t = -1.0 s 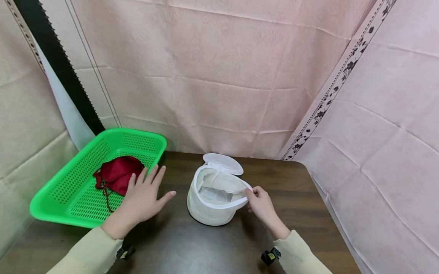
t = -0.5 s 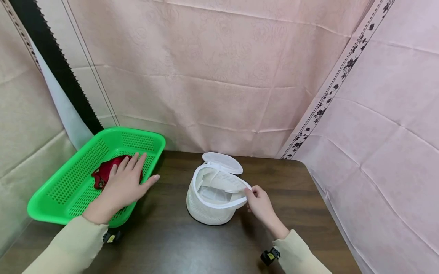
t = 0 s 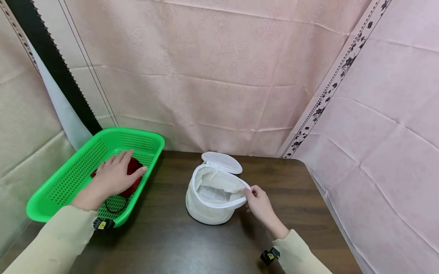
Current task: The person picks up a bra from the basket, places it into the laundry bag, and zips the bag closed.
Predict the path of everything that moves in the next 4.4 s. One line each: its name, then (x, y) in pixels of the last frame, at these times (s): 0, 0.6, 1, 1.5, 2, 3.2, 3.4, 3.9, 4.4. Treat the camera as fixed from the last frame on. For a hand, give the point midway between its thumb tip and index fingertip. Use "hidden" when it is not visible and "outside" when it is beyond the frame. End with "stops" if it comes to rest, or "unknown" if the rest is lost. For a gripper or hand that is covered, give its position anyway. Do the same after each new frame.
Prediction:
red bra: (132, 174) (132, 174) (133, 173) (134, 173) (134, 173) (134, 163) (134, 161) (140, 149) (157, 136)
left hand: (138, 159) (133, 162) (132, 171) (131, 176) (132, 177) (124, 161) (124, 160) (126, 145) (138, 129)

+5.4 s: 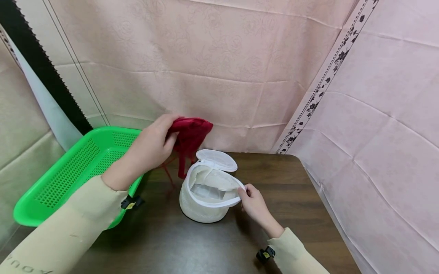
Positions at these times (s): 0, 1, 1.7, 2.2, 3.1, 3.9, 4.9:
red bra: (189, 135) (209, 165) (215, 186) (216, 192) (213, 189) (204, 187) (204, 188)
left hand: (178, 126) (205, 155) (211, 177) (212, 185) (204, 184) (191, 179) (173, 195)

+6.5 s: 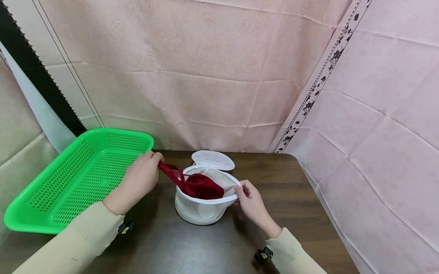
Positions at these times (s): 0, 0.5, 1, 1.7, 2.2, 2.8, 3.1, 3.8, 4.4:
red bra: (202, 186) (201, 186) (201, 185) (209, 190) (210, 192) (208, 192) stops
left hand: (159, 166) (165, 155) (184, 149) (213, 163) (209, 178) (205, 182) (204, 179) (205, 190) (205, 190)

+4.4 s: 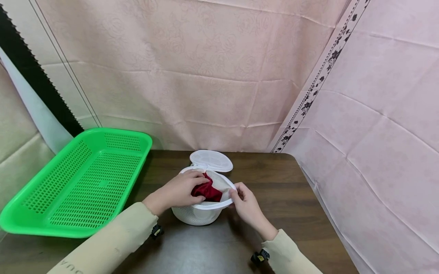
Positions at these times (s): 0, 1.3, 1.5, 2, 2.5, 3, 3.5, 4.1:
red bra: (206, 190) (202, 190) (196, 188) stops
white mesh laundry bag: (202, 200) (199, 200) (199, 201) (199, 200) (198, 199) (198, 198) (200, 194) (200, 191)
left hand: (205, 190) (198, 189) (193, 184) (186, 176) (181, 176) (181, 177) (175, 167) (167, 166)
right hand: (228, 192) (226, 191) (226, 191) (226, 191) (225, 191) (225, 190) (231, 184) (235, 182)

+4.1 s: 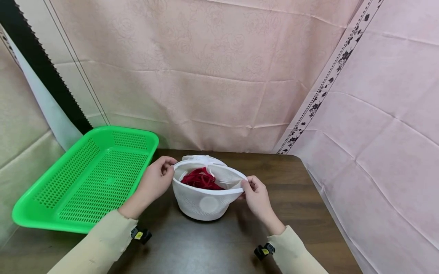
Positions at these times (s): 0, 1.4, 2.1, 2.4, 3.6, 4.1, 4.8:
left hand: (173, 165) (184, 158) (184, 161) (183, 164) (182, 154) stops

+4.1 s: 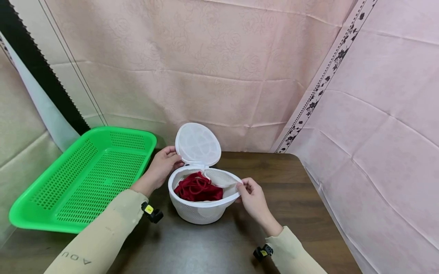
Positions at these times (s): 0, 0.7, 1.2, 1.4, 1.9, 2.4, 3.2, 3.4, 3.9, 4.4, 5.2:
white mesh laundry bag: (202, 193) (201, 192) (201, 192) (201, 192) (202, 193) (203, 193) (204, 194) (203, 194) (204, 197) (205, 200) (204, 207)
left hand: (180, 153) (181, 153) (181, 154) (181, 156) (183, 161) (185, 168) (182, 166) (181, 167) (182, 168) (189, 175) (196, 182)
right hand: (235, 186) (235, 185) (235, 186) (235, 186) (235, 186) (235, 186) (235, 186) (235, 186) (234, 186) (230, 188) (228, 191)

